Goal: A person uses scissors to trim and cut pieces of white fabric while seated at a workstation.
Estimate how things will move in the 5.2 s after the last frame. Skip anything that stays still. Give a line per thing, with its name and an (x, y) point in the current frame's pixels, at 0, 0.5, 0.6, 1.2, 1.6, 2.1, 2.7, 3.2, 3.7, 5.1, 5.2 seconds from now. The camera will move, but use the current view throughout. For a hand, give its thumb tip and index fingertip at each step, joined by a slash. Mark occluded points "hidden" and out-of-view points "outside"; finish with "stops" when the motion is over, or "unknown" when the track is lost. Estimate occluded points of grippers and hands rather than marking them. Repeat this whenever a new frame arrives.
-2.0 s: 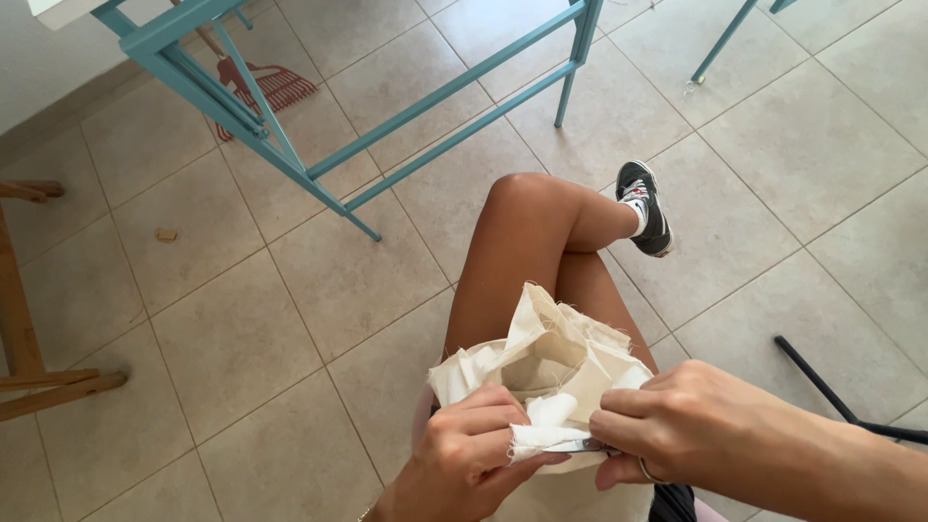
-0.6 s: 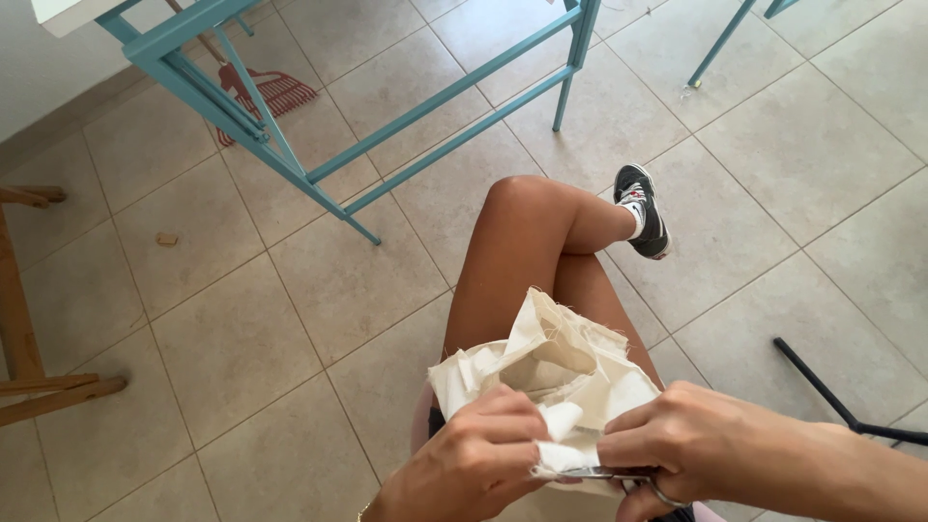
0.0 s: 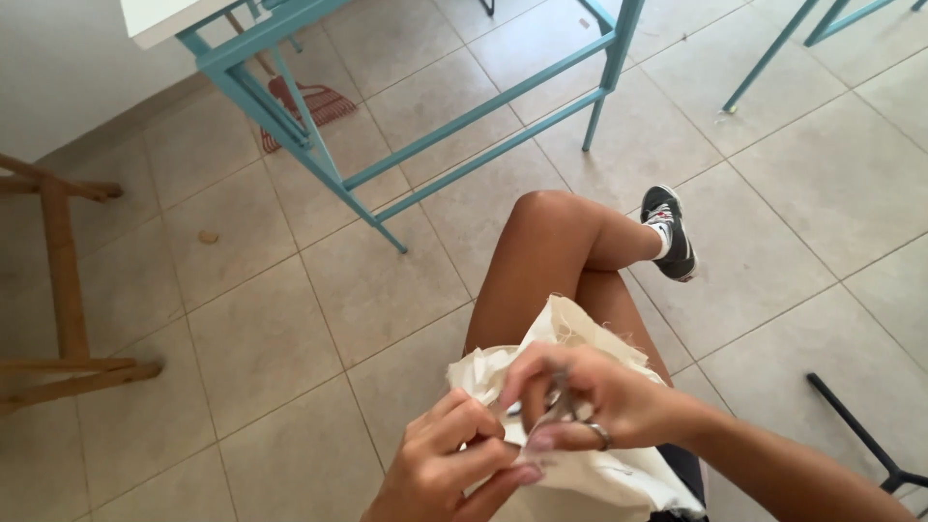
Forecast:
small metal scissors: (568, 406) (599, 417) (602, 417) (590, 348) (598, 467) stops
frayed off-white fabric: (568, 406) (564, 394) (565, 396) (554, 410) (553, 394) stops
left hand: (543, 465)/(515, 462) (537, 434)/(526, 437) (534, 432)/(533, 433) (545, 444)/(535, 441) (538, 441)/(528, 439) (546, 446)/(533, 445) (549, 449)/(536, 449) (549, 448)/(536, 445) (548, 449)/(537, 445) (552, 459)/(542, 451) (551, 458)/(542, 451)
right hand: (532, 443)/(512, 406) (553, 450)/(560, 442) (554, 453)/(557, 442) (545, 398)/(560, 351) outside/(625, 475) outside/(628, 478) (580, 509)/(622, 477) (584, 499)/(627, 466) (586, 515)/(626, 470) (584, 494)/(630, 469) (585, 492)/(629, 469)

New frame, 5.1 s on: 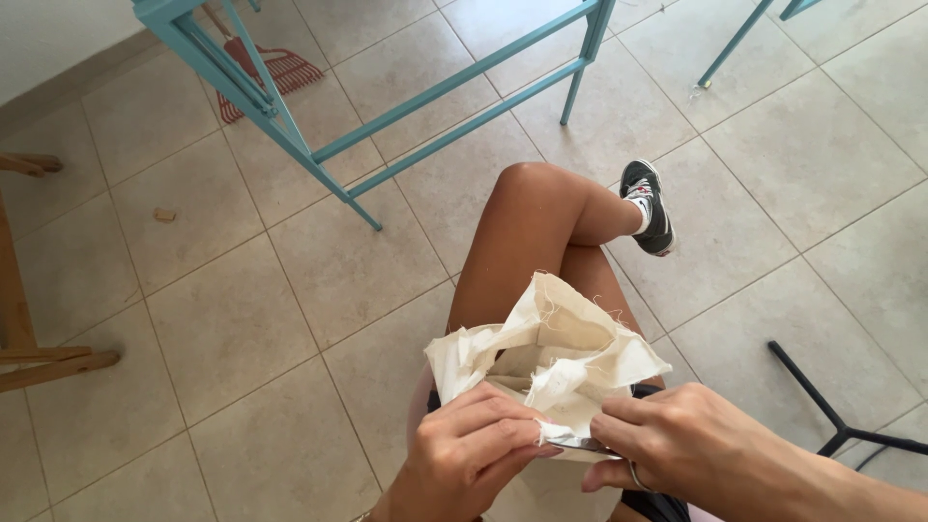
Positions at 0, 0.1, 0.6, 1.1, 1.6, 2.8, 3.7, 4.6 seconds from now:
small metal scissors: (597, 449) (597, 449) (595, 445) (643, 377) (647, 349) (647, 450) (644, 409) (604, 469)
frayed off-white fabric: (548, 383) (547, 382) (548, 385) (553, 403) (552, 401) (582, 413) (572, 416) (560, 400)
left hand: (553, 446)/(541, 438) (552, 446)/(541, 438) (562, 448)/(543, 445) (555, 441)/(552, 433) (480, 404)/(473, 417) (591, 479)/(586, 484) (559, 453)/(533, 454) (562, 456)/(536, 462)
right hand: (579, 475)/(624, 449) (579, 473)/(623, 448) (580, 455)/(634, 451) (593, 446)/(567, 375) (592, 370)/(629, 363) (579, 465)/(577, 447) (598, 463)/(614, 405) (595, 495)/(629, 469)

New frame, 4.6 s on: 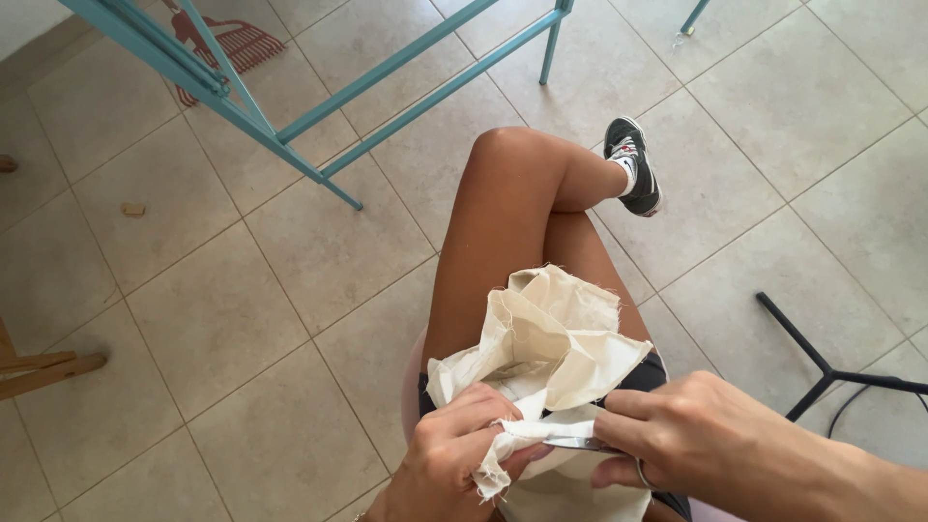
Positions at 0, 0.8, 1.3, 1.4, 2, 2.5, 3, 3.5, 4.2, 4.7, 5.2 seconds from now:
small metal scissors: (594, 445) (601, 452) (591, 455) (591, 454) (597, 460) (591, 457) (587, 468) (571, 408) (608, 391) (507, 345) (608, 453)
frayed off-white fabric: (544, 384) (545, 385) (544, 388) (544, 388) (542, 391) (543, 390) (544, 389) (559, 409) (588, 416) (580, 415) (553, 383)
left hand: (548, 444)/(521, 451) (559, 451)/(525, 456) (565, 462)/(527, 461) (562, 459)/(523, 460) (553, 451)/(509, 465) (546, 450)/(515, 474) (544, 438)/(540, 459) (534, 499)/(531, 467) (598, 492)/(590, 471) (585, 458)/(530, 462) (555, 434)/(501, 460)
right hand: (587, 472)/(620, 444) (591, 484)/(643, 457) (578, 471)/(636, 457) (578, 470)/(636, 456) (586, 489)/(631, 460) (580, 492)/(634, 458) (579, 486)/(630, 466) (566, 473)/(523, 423) (564, 435)/(561, 396) (495, 371)/(482, 332) (603, 510)/(642, 475)

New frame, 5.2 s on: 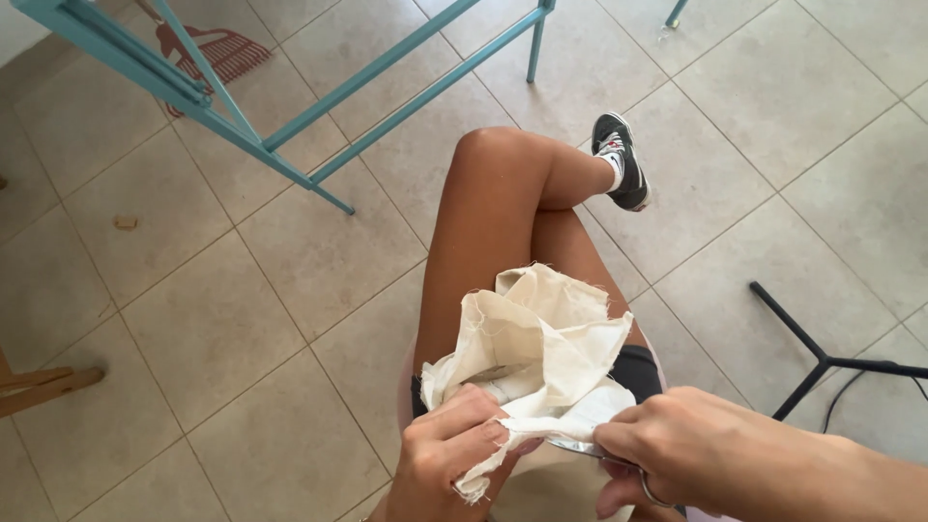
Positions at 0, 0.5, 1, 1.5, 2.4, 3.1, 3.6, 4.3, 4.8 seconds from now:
small metal scissors: (597, 451) (596, 447) (592, 444) (590, 455) (593, 458) (577, 412) (610, 362) (601, 409) (550, 345)
frayed off-white fabric: (536, 384) (534, 386) (534, 387) (534, 391) (535, 392) (552, 408) (553, 409) (563, 411) (560, 412)
left hand: (540, 435)/(486, 463) (541, 437)/(495, 464) (547, 455)/(504, 469) (532, 494)/(512, 473) (535, 487)/(521, 479) (532, 490)/(535, 473) (514, 434)/(517, 426) (579, 483)/(545, 465) (581, 477)/(540, 470)
right hand: (594, 508)/(632, 472) (589, 506)/(636, 465) (585, 476)/(629, 446) (581, 482)/(627, 455) (587, 495)/(637, 461) (583, 486)/(510, 411) (572, 400)/(579, 383) (621, 430)/(549, 421) (544, 399)/(486, 375)

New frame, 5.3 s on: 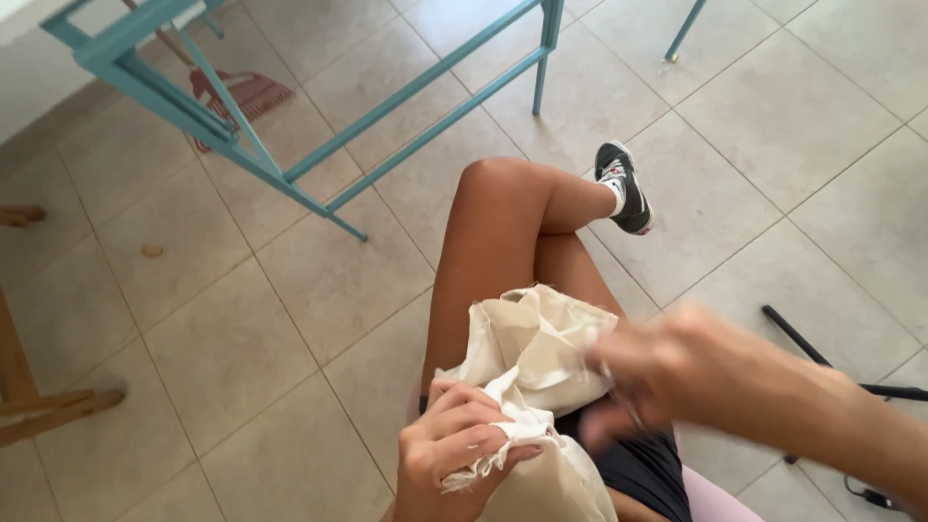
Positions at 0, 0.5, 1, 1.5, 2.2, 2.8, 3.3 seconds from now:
small metal scissors: (616, 387) (594, 459) (595, 461) (595, 463) (595, 462) (588, 460) (587, 457)
left hand: (548, 450)/(501, 453) (550, 449)/(515, 459) (540, 445)/(513, 459) (543, 455)/(516, 461) (549, 456)/(520, 464) stops
right hand: (582, 433)/(601, 380) (597, 511)/(639, 472) (596, 520)/(632, 477) outside/(638, 483) (595, 515)/(636, 469) (580, 493)/(629, 467) (581, 487)/(629, 464)

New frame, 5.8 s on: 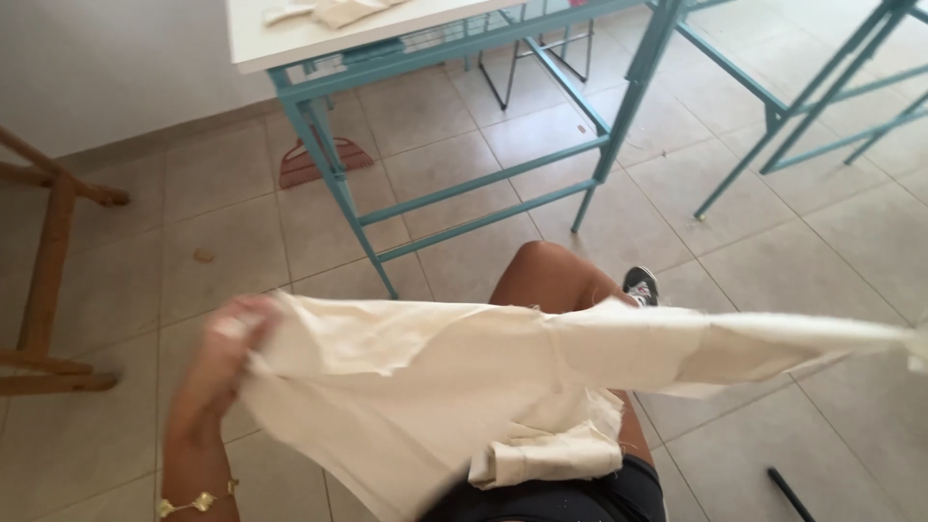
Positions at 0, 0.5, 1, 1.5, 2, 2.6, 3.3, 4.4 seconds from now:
small metal scissors: hidden hidden (643, 408) (726, 396) (718, 394) (667, 355) (560, 344) (572, 491)
frayed off-white fabric: (486, 370) (596, 390) (556, 405) (604, 437) (605, 448) (587, 425) (558, 426) (547, 405)
left hand: (270, 314)/(270, 310) (572, 377)/(553, 366) (602, 384)/(606, 407) (626, 468)/(581, 421) (609, 498)/(564, 489) (600, 479)/(523, 470) (572, 467)/(534, 383) (536, 451)/(523, 436)

